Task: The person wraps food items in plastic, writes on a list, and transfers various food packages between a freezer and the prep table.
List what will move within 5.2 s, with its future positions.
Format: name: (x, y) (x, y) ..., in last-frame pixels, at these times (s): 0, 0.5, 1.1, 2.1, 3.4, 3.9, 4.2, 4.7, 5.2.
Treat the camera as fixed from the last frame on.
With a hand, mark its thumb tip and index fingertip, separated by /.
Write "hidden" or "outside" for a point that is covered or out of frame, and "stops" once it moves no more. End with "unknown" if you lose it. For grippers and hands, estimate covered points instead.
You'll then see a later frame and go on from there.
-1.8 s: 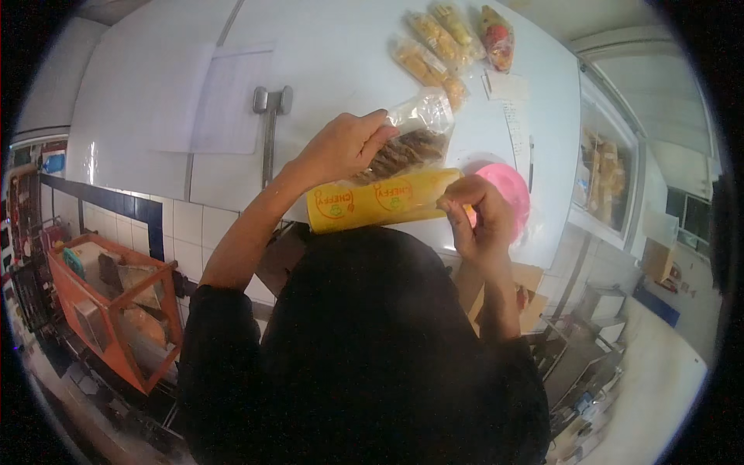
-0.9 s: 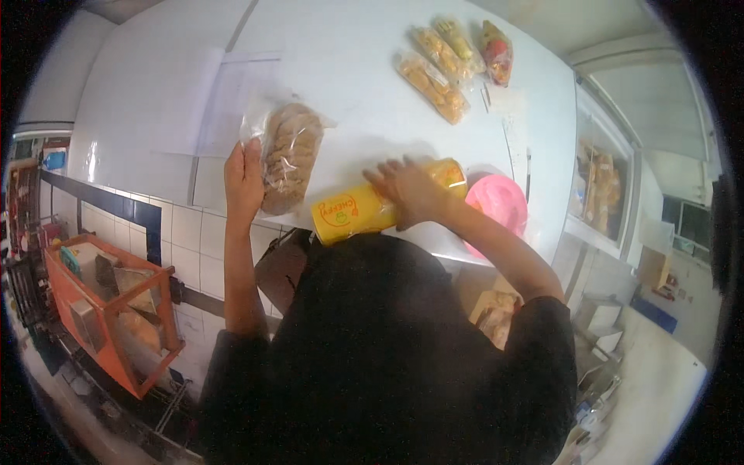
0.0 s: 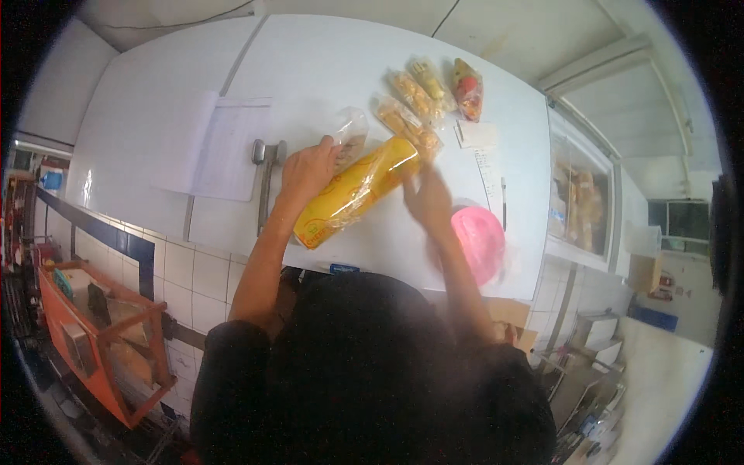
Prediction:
clear bag of brown food pieces: (343, 142) (372, 178) (380, 182) (385, 179) (388, 167) (393, 166) (395, 166) (394, 165) (410, 195)
yellow roll of plastic wrap: (356, 191) (358, 237) (358, 241) (357, 238) (360, 228) (358, 228) (360, 227) (360, 223) (362, 217)
left hand: (338, 147)/(327, 150) (366, 194)/(355, 190) (369, 187)/(355, 188) (377, 183)/(362, 182) (381, 170)/(367, 167) (384, 169)/(370, 167) (384, 172)/(372, 170) (385, 169)/(372, 166) (394, 201)/(382, 194)
right hand: (399, 172)/(419, 164) (424, 251)/(431, 254) (431, 250)/(432, 235) (409, 262)/(402, 252) (392, 246)/(386, 235) (387, 239)/(390, 224) (395, 234)/(405, 219) (400, 247)/(401, 240) (409, 256)/(412, 249)

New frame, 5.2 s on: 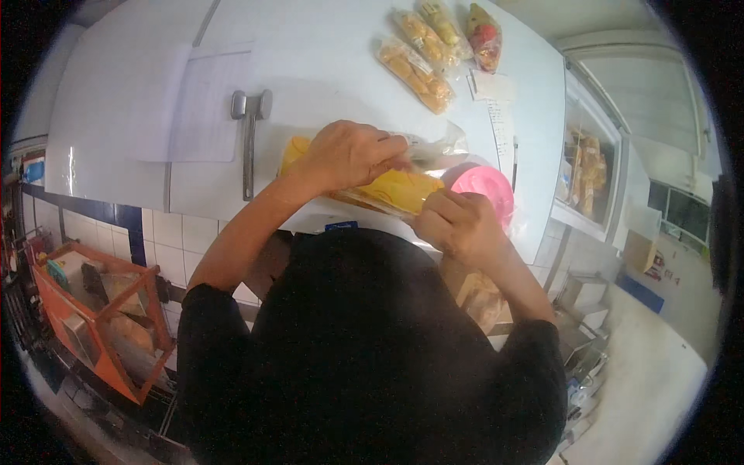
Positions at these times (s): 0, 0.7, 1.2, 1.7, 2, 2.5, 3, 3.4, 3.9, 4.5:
clear bag of brown food pieces: (421, 155) (408, 207) (386, 217) (374, 205) (374, 211) (388, 205) (376, 213) (403, 214) (386, 210) (366, 207)
left hand: (402, 162)/(387, 152) (401, 204)/(384, 193) (392, 203)/(384, 197) (338, 215)/(336, 207) (326, 213)/(326, 209) (352, 215)/(348, 201) (301, 114)/(305, 113) (377, 235)/(394, 174) (369, 232)/(379, 195) (368, 219)/(360, 192)
right hand: (420, 231)/(424, 224) (421, 176)/(450, 179) (397, 214)/(411, 190) (407, 198)/(424, 193) (410, 194)/(425, 192) (413, 187)/(427, 192) (400, 212)/(414, 211) (408, 177)/(423, 194) (402, 159)/(390, 171) (396, 240)/(397, 171)

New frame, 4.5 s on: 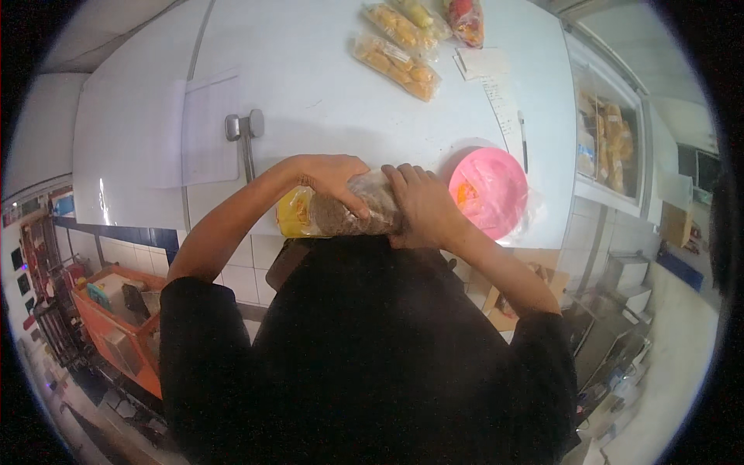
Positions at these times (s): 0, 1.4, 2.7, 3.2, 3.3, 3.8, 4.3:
clear bag of brown food pieces: (360, 207) (354, 231) (377, 225) (379, 208) (378, 201) (377, 189) (373, 215)
left hand: (362, 219)/(357, 193) (340, 261)/(362, 210) (358, 214)/(353, 184) (345, 230)/(355, 182) (349, 220)/(356, 183) (356, 211)/(364, 170) (347, 236)/(348, 192)
right hand: (396, 236)/(386, 167) (404, 243)/(388, 228) (405, 190)/(411, 197) (435, 214)/(423, 182) (422, 214)/(416, 185) (428, 171)/(421, 178) (407, 206)/(415, 195)

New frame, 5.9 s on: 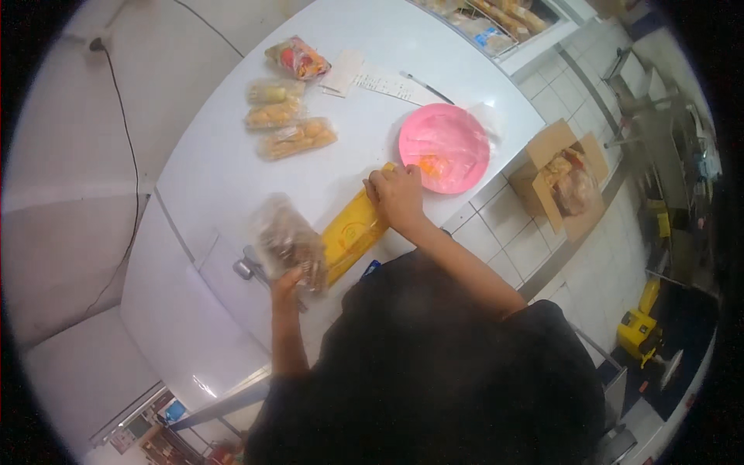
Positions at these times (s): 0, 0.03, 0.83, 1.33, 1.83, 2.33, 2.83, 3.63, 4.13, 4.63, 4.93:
clear bag of brown food pieces: (289, 244) (277, 250) (226, 268) (236, 175) (257, 173) stops
yellow roll of plastic wrap: (352, 230) (348, 231) (337, 262) (372, 250) (290, 266) (304, 244) (312, 249) stops
black and clear pen: (427, 87) (427, 87) (427, 87) (427, 87) (427, 87) (427, 87) (444, 70) (439, 82) stops
left hand: (314, 276)/(305, 235) (304, 281)/(294, 237) (229, 261)/(233, 229) (258, 160)/(231, 189) (359, 258)/(301, 234) (348, 234)/(327, 232) (411, 206)/(397, 201) (396, 97)/(386, 88) stops
right hand: (366, 182)/(375, 186) (365, 182)/(374, 184) (256, 273)/(228, 236) (402, 218)/(421, 182) (303, 311)/(281, 302) (444, 97)/(452, 91) (425, 89)/(424, 83) (416, 99)/(420, 94) stops

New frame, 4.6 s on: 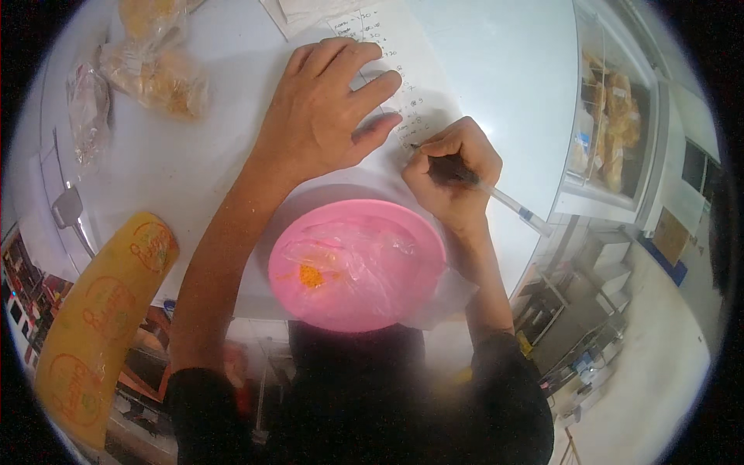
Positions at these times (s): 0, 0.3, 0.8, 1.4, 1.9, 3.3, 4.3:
black and clear pen: (481, 185) (481, 186) (483, 187) (484, 191) (485, 193) (515, 232) (434, 166)
left hand: (386, 116)/(390, 85) (386, 118)/(395, 79) (386, 116)/(392, 83) (386, 115)/(389, 84) (385, 116)/(391, 83) (379, 106)/(387, 68) (382, 246)/(386, 223)
right hand: (418, 149)/(433, 157) (419, 148)/(433, 157) (420, 149)/(436, 157) (420, 148)/(434, 155) (422, 146)/(437, 155) (465, 250)/(478, 234) (574, 156)/(578, 152)

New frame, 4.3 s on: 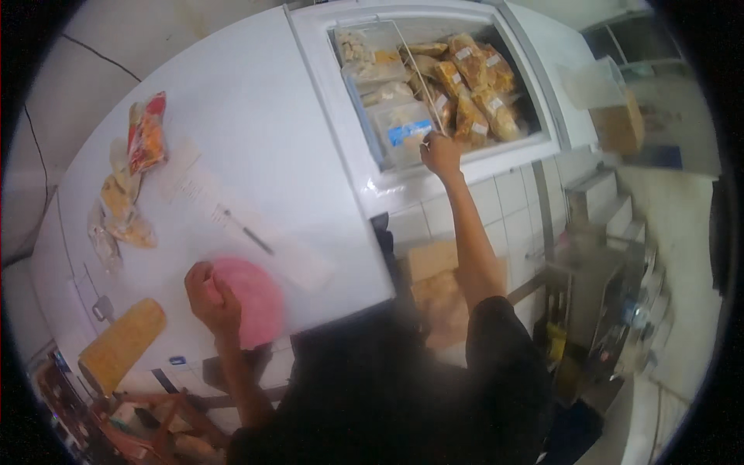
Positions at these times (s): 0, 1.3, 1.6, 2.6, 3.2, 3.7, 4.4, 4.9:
clear bag of pale frozen food: (387, 94) (382, 77) (401, 44) (440, 73) (384, 77) (384, 61) (384, 61) hidden
clear bag of whitish food cubes: (355, 49) (355, 49) (355, 49) (355, 49) (355, 49) (348, 40) (371, 35) (378, 63)
left hand: (217, 276)/(208, 265) (387, 196)/(379, 183) (399, 179)/(387, 164) (362, 178)/(352, 171) (363, 226)/(365, 222) (369, 226)/(373, 225) (371, 210)/(376, 210) (375, 209)/(377, 209)
right hand: (417, 145)/(421, 138) (393, 91)/(395, 80) (413, 66)/(418, 61) (419, 117)/(415, 91) (385, 98)/(378, 79) (340, 65)/(368, 52) (373, 59)/(374, 53) (386, 80)/(376, 65)

